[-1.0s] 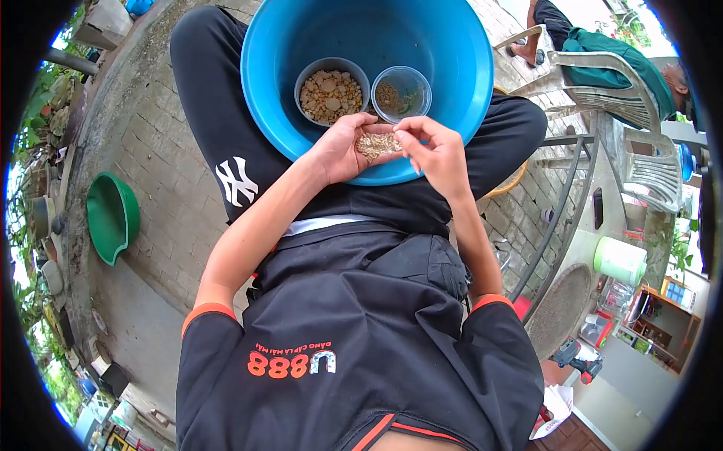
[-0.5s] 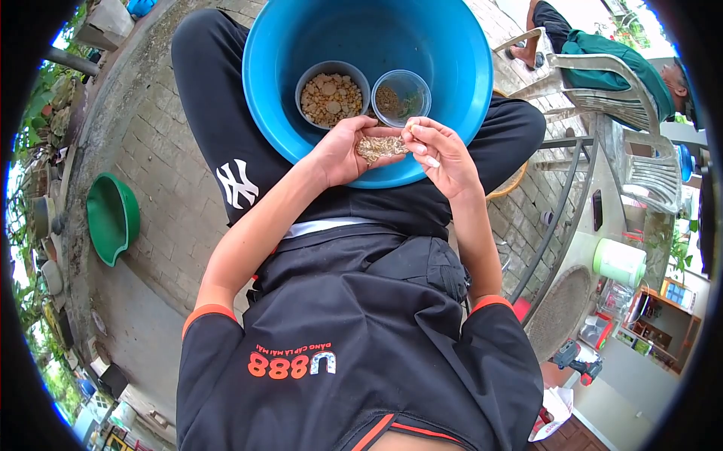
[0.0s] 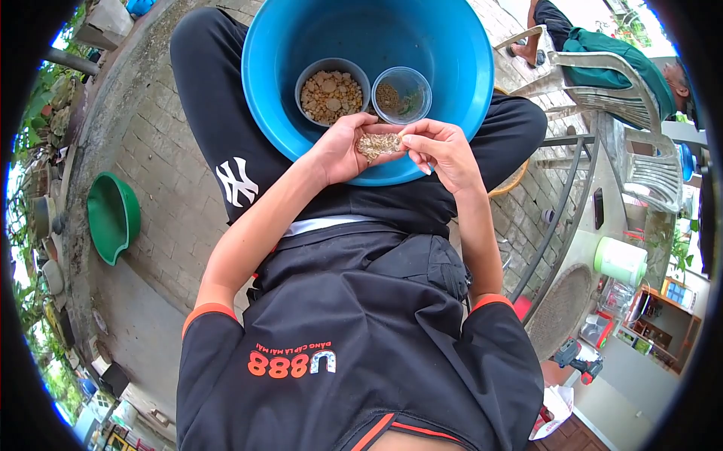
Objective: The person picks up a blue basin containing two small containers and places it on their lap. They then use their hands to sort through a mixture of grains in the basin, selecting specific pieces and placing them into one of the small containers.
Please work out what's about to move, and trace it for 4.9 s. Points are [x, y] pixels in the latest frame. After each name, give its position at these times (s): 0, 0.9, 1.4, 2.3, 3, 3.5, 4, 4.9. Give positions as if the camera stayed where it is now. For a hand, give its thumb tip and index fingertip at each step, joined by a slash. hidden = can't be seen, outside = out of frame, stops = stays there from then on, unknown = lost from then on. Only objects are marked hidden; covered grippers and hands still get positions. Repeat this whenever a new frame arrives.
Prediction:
right hand: [409, 137]/[404, 134] [383, 148]/[384, 143] [413, 111]/[414, 106] [390, 140]/[387, 136] [402, 134]/[393, 131] [432, 96]/[429, 85] [391, 156]/[386, 149] [409, 125]/[411, 122]

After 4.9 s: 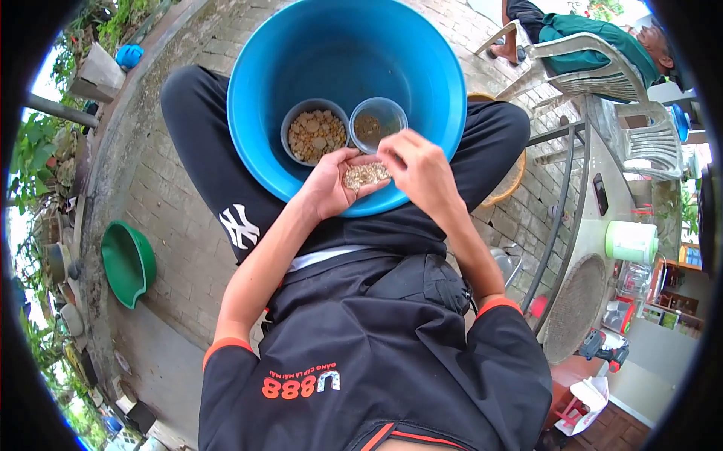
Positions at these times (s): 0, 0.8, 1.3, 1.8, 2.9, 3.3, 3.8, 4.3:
right hand: [385, 154]/[387, 151] [378, 178]/[376, 173] [376, 176]/[367, 166] [379, 172]/[377, 168] [392, 149]/[388, 148] [368, 169]/[363, 162] [363, 175]/[363, 172] [378, 154]/[377, 158]

